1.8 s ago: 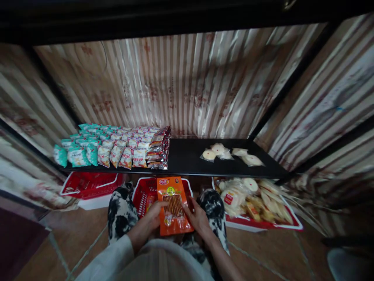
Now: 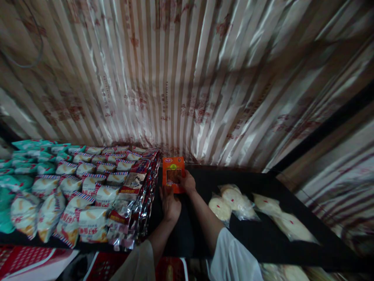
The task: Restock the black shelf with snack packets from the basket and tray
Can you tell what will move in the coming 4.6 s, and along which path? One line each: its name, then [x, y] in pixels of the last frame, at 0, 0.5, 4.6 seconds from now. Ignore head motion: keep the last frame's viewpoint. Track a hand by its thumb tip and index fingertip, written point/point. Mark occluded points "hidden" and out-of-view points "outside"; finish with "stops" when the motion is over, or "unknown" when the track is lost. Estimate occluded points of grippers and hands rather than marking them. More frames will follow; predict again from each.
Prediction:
orange snack stick packet: [174, 173] [172, 173] [172, 161]
right hand: [179, 176]/[181, 172] [177, 177]/[182, 168] outside

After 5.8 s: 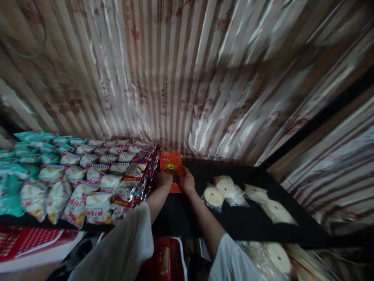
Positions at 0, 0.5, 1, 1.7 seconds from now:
right hand: [179, 173]/[181, 167] [179, 170]/[179, 168] [177, 171]/[178, 170] [180, 197]/[176, 190]

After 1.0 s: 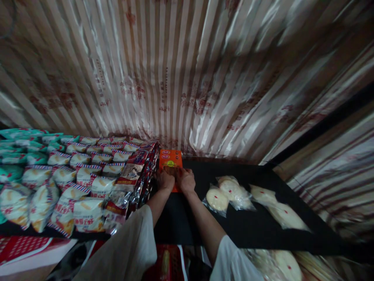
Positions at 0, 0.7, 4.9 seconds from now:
orange snack stick packet: [171, 170] [171, 158] [171, 158]
left hand: [169, 176]/[168, 173] [174, 208]/[179, 200] [167, 245]/[167, 226]
right hand: [178, 172]/[179, 170] [180, 200]/[177, 193] [190, 234]/[191, 216]

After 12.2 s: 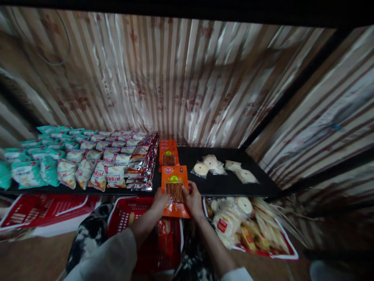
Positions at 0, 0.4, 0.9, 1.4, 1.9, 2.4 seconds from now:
orange snack stick packet: [175, 191] [173, 168] [169, 161] [169, 161] [169, 160] [166, 157]
right hand: [184, 186]/[184, 183] [180, 166]/[182, 164] [176, 160]/[178, 158] [177, 160]/[178, 158] [166, 159]/[168, 153] [169, 157]/[169, 154]

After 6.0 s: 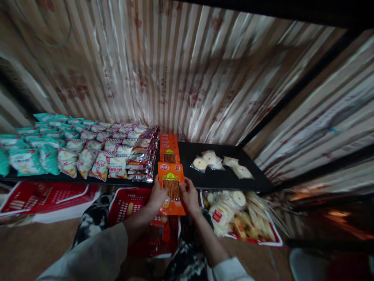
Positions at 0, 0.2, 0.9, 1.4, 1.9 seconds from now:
orange snack stick packet: [171, 188] [173, 178] [171, 165] stops
left hand: [168, 187]/[163, 175] [169, 176]/[167, 168] [167, 163]/[165, 159] [168, 165]/[166, 160] [169, 168]/[167, 160]
right hand: [181, 183]/[182, 179] [182, 172]/[183, 169] [178, 161]/[179, 158] stops

